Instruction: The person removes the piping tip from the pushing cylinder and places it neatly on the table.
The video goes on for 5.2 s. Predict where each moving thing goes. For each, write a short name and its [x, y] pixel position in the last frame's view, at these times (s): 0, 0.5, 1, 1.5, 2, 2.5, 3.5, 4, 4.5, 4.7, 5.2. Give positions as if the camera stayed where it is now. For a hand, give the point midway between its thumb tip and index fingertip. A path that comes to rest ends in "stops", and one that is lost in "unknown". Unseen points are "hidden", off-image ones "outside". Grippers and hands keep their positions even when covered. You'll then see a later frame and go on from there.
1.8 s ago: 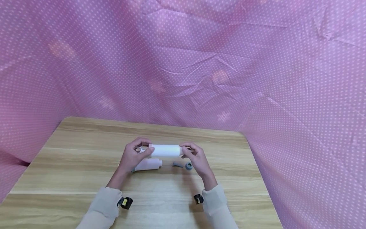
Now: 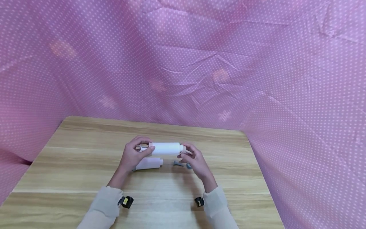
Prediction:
white piping cylinder with pink plunger: [161, 148] [162, 148] [161, 144] [160, 144] [156, 140] [149, 142] [151, 145] stops
left hand: [150, 144] [151, 145] [150, 144] [150, 144] [145, 140] [140, 139] [141, 141] [140, 143] [140, 141] [139, 140] [141, 134]

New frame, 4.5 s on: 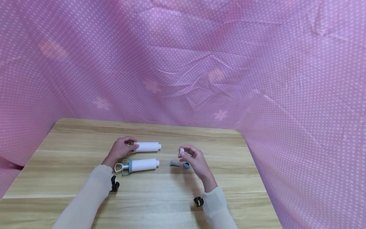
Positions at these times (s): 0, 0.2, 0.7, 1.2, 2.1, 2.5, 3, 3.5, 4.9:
pink screw ring: [181, 152] [182, 152] [180, 150] [178, 150] [170, 150] [168, 152] stops
pink piping tip: [188, 154] [187, 153] hidden hidden hidden hidden hidden hidden [171, 153]
left hand: [136, 143] [135, 142] [137, 136] [147, 139] [163, 149] [165, 152] [165, 152] [162, 151] [162, 155]
right hand: [178, 151] [178, 150] [176, 149] [176, 149] [167, 148] [165, 151] [165, 152] [164, 154] [171, 153]

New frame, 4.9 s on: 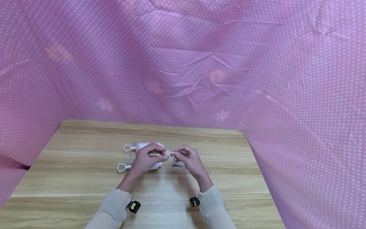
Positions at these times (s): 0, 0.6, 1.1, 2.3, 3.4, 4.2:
pink screw ring: [168, 153] [168, 152] [169, 153] [170, 151] [177, 147] [184, 145]
pink piping tip: [173, 153] [173, 153] [172, 153] [165, 152] [171, 150] [174, 145]
left hand: [164, 154] [164, 153] [165, 153] [166, 151] [166, 145] [169, 142]
right hand: [172, 153] [172, 152] [170, 153] [168, 151] [176, 146] [183, 144]

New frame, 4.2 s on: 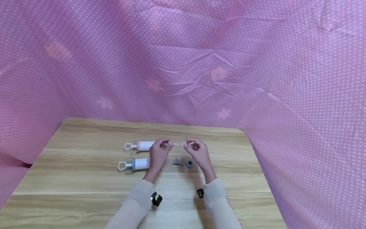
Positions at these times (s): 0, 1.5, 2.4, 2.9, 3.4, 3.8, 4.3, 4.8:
pink screw ring: [185, 144] [191, 148] stops
pink piping tip: [174, 144] [179, 148] [178, 150] [178, 150] stops
left hand: [169, 141] [173, 145] [172, 147] [172, 148] [173, 148] [173, 147] [175, 146] [176, 143]

